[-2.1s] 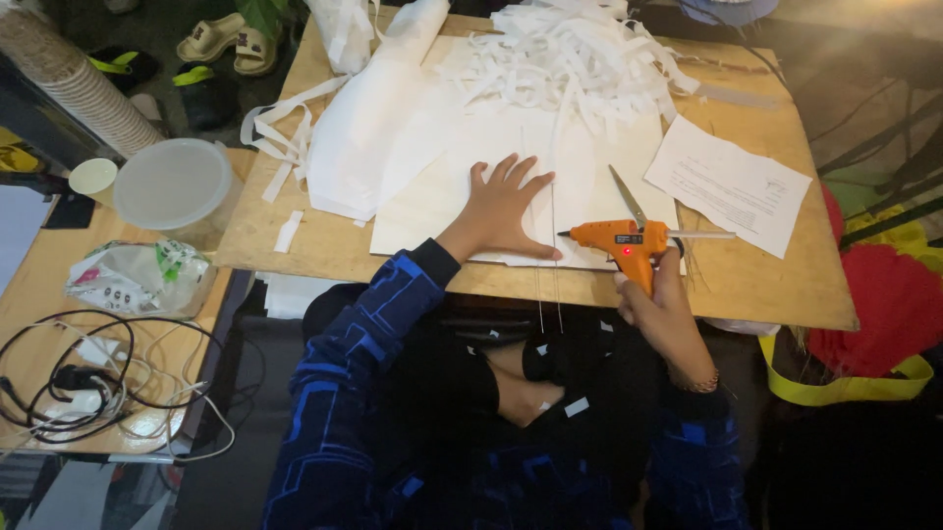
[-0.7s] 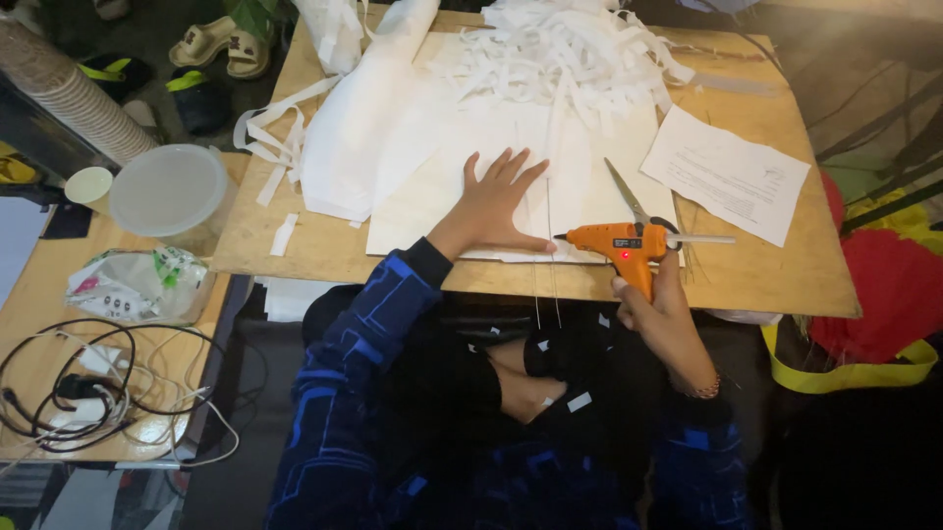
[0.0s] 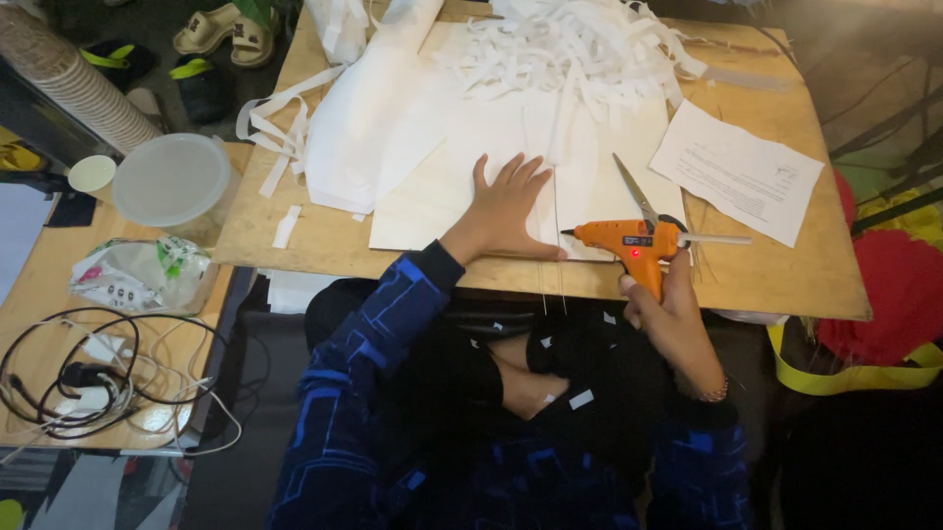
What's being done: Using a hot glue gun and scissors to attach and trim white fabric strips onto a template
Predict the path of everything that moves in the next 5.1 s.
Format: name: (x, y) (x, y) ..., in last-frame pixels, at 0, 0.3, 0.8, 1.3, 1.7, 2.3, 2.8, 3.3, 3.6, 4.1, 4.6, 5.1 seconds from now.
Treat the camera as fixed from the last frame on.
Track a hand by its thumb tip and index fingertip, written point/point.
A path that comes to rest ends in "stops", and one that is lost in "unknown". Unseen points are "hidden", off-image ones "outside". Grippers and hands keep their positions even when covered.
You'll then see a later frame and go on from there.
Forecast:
orange hot glue gun: (634, 243) (634, 234) (625, 222) (626, 223) (627, 227) (629, 231) (629, 232) (626, 236) (625, 238) (630, 242) (631, 246) (783, 196)
left hand: (569, 260)/(549, 173) (569, 245)/(550, 166) (571, 245)/(549, 165) (568, 245)/(549, 165) (569, 245)/(548, 165) (568, 247)/(546, 165) (570, 246)/(544, 161) (569, 247)/(545, 160) (568, 249)/(545, 161) (567, 253)/(545, 162) (566, 256)/(545, 162) (563, 258)/(548, 153)
right hand: (629, 279)/(649, 259) (627, 268)/(648, 253) (621, 258)/(641, 238) (621, 259)/(641, 241) (622, 262)/(644, 242) (620, 266)/(642, 250) (621, 265)/(645, 248) (618, 269)/(641, 250) (618, 271)/(641, 250) (623, 277)/(643, 258) (621, 279)/(644, 259) (767, 219)/(779, 220)

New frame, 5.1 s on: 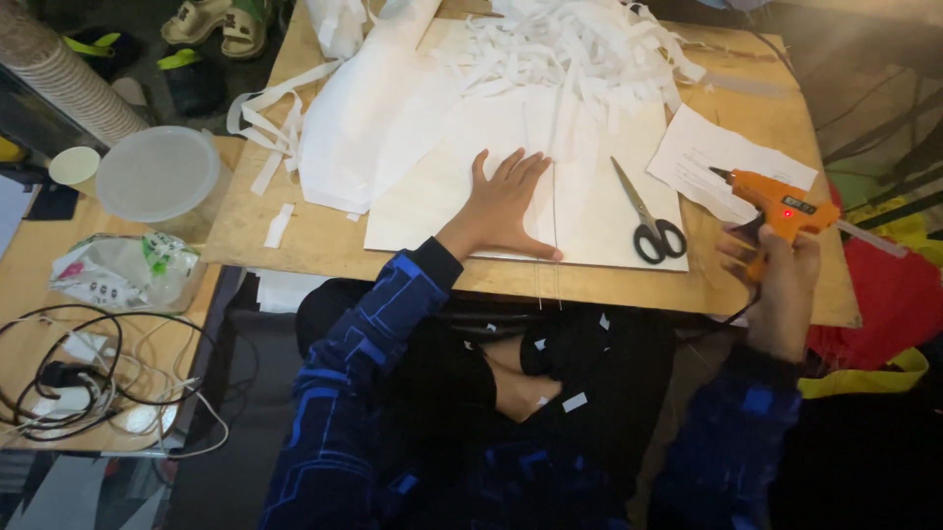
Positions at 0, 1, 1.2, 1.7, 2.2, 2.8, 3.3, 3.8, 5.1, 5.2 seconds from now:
orange hot glue gun: (781, 205) (756, 195) (741, 189) (736, 195) (736, 203) stops
white fabric strip: (564, 125) (564, 125) (564, 125) (564, 125) (564, 125) (569, 129) (559, 198) (547, 225) (552, 236) (552, 235)
left hand: (561, 264)/(548, 157) (528, 189)/(520, 155) (527, 190)/(519, 155) (528, 189)/(519, 152) (530, 195)/(532, 150) (534, 197)/(552, 144) (530, 186)/(553, 169) (546, 185)/(554, 166) (557, 218)/(557, 165) (557, 217)/(552, 163)
right hand: (766, 227)/(777, 228) (754, 207)/(742, 218) (746, 205)/(731, 236) (740, 211)/(762, 232) (619, 128)/(622, 128) (572, 117)/(582, 92) (558, 229)/(560, 224) (556, 261)/(551, 252) (586, 191)/(556, 177) (571, 193)/(548, 175)

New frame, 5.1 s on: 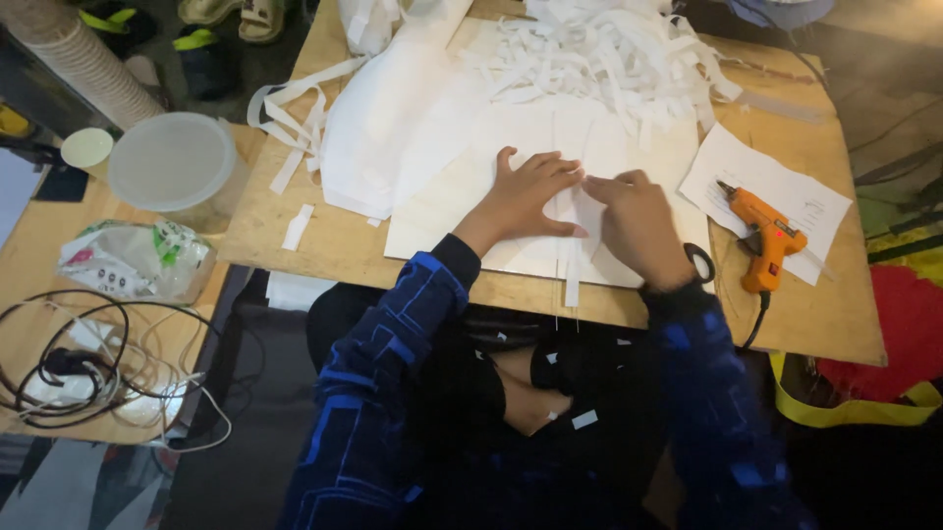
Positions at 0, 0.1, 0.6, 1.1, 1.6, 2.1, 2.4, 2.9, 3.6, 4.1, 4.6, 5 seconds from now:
orange hot glue gun: (766, 231) (766, 231) (766, 231) (766, 231) (766, 231) (766, 231) (766, 231) (766, 231) (764, 227) (775, 223) (790, 248) (669, 268)
black-handled scissors: (694, 261) (694, 261) (694, 261) (694, 261) (685, 250) (698, 253) (709, 267) (682, 257) (668, 240) stops
white fabric strip: (575, 250) (574, 249) (575, 230) (575, 252) (578, 271) (575, 249) (569, 245) (572, 229) (574, 215) (570, 214) stops
left hand: (582, 233)/(584, 178) (583, 232)/(580, 175) (567, 203)/(582, 176) (584, 222)/(578, 171) (575, 298)/(577, 279) (578, 254)/(575, 249) (577, 252)/(565, 249) (576, 236)/(563, 233) (581, 218)/(567, 217) (579, 215)/(566, 212) (576, 214)/(561, 212) (573, 216)/(569, 209)
right hand: (613, 207)/(583, 190) (597, 207)/(574, 187) (593, 270)/(568, 237) (640, 289)/(632, 255) (681, 274)/(708, 252) (698, 270)/(712, 240) (702, 291)/(711, 248) (687, 274)/(689, 248) (742, 235)/(771, 276) (781, 242)/(794, 259) (770, 288)/(781, 272) (666, 304)/(671, 267)

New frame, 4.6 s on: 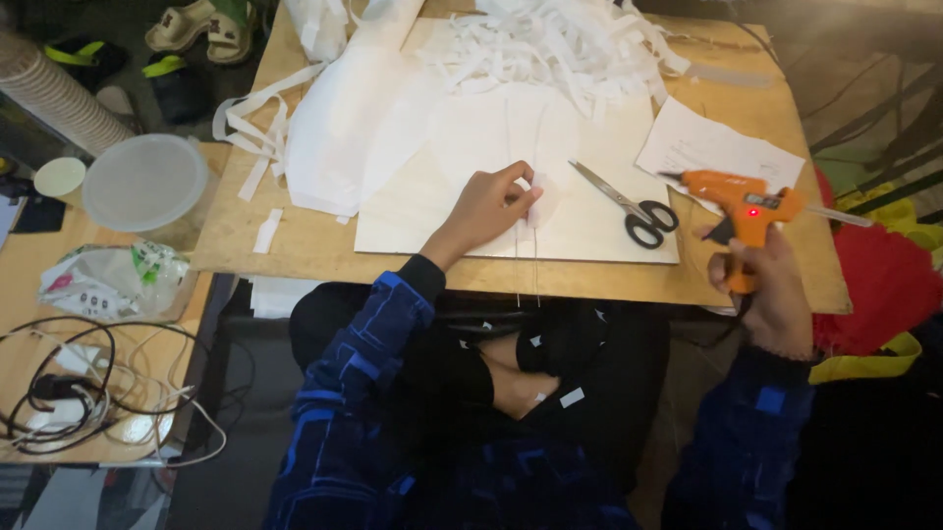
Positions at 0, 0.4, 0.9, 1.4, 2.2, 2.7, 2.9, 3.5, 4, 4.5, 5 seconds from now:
orange hot glue gun: (744, 203) (629, 234) (600, 228) (606, 230) (609, 235) (606, 236) (605, 235) (600, 230) (590, 222) (713, 174) (791, 191)
right hand: (730, 244)/(739, 229) (631, 269)/(634, 234) (603, 265)/(607, 229) (608, 269)/(614, 228) (613, 276)/(617, 231) (610, 275)/(612, 225) (609, 276)/(613, 224) (606, 267)/(610, 222) (599, 260)/(616, 230) (713, 218)/(707, 190) (797, 201)/(787, 196)

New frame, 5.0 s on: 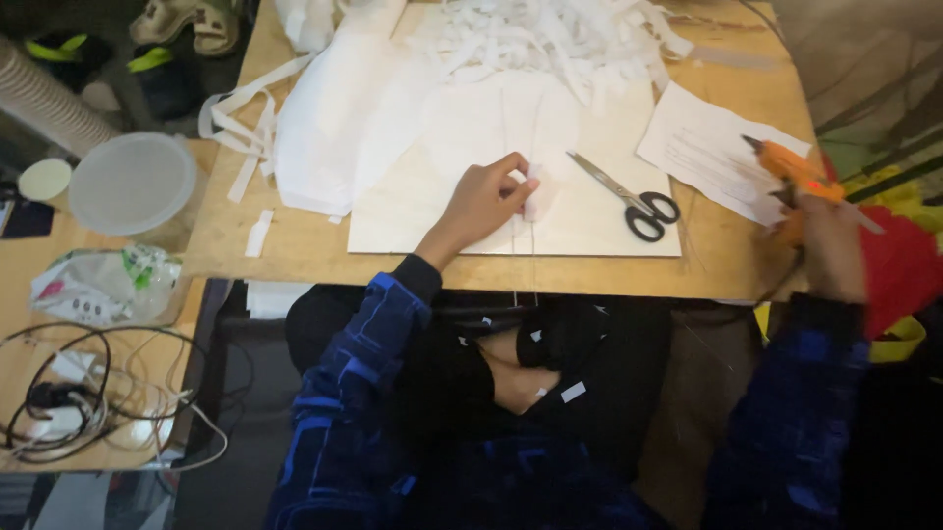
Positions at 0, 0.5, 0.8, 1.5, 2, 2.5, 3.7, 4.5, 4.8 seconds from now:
orange hot glue gun: (794, 181) (741, 162) (732, 167) (733, 176) stops
black-handled scissors: (631, 200) (631, 200) (631, 200) (631, 200) (631, 200) (631, 200) (638, 204) (627, 246) (593, 245)
white fabric strip: (532, 183) (534, 183) (533, 184) (526, 198) (524, 218) (538, 202) (541, 230) (539, 210) (541, 212)
left hand: (535, 183)/(523, 182) (536, 183)/(524, 185) (536, 185)/(524, 186) (520, 181)/(533, 181) (513, 212)/(529, 212) (503, 199)/(534, 180) (538, 242)/(537, 237) (540, 217)/(531, 221) (542, 218)/(529, 223)
right hand: (800, 191)/(790, 186) (739, 170)/(735, 217) (735, 188)/(792, 190) (535, 223)/(532, 216) (539, 261)/(516, 244) (547, 211)/(540, 180) (657, 225)/(667, 195) (656, 278)/(650, 237) (627, 276)/(612, 243)

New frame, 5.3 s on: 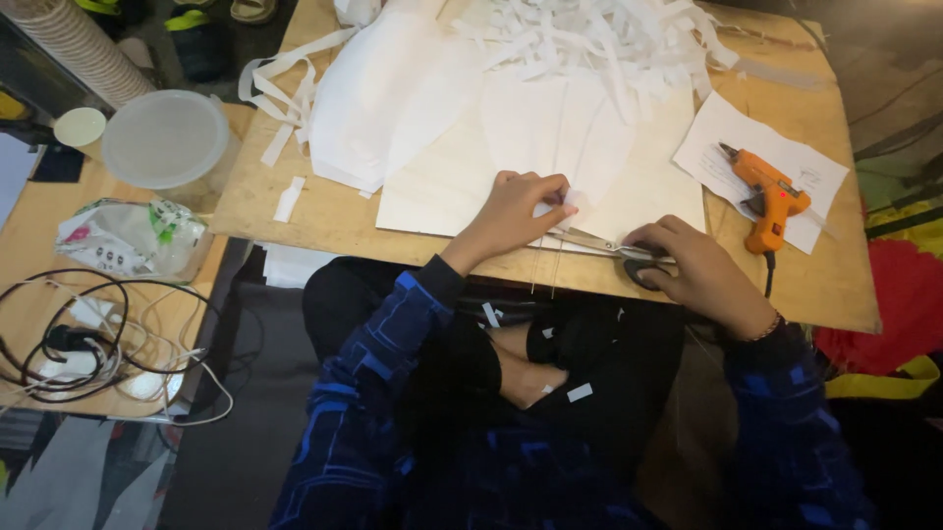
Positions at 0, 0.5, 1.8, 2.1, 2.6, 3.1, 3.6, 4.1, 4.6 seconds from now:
black-handled scissors: (613, 247) (611, 246) (699, 227) (684, 220) (673, 206) (681, 213) stops
white fabric strip: (575, 203) (573, 204) (561, 226) (552, 207) (560, 219) (518, 182) (550, 210) (508, 192) (469, 183)
white fabric petal with wires: (560, 144) (560, 144) (560, 144) (566, 148) (572, 170) (563, 161) stops
left hand: (572, 213)/(564, 207) (572, 209)/(564, 204) (554, 234)/(552, 235) (553, 216)/(547, 220) (559, 232)/(555, 225) (522, 195)/(524, 179) (554, 229)/(548, 212) (496, 199)/(503, 191) (457, 191)/(464, 183)
right hand: (640, 278)/(628, 242) (641, 275)/(624, 245) (705, 256)/(708, 231) (675, 242)/(693, 236) (668, 238)/(681, 222) (583, 211)/(576, 176) (540, 221)/(543, 194) (575, 234)/(577, 217) (730, 270)/(728, 264)

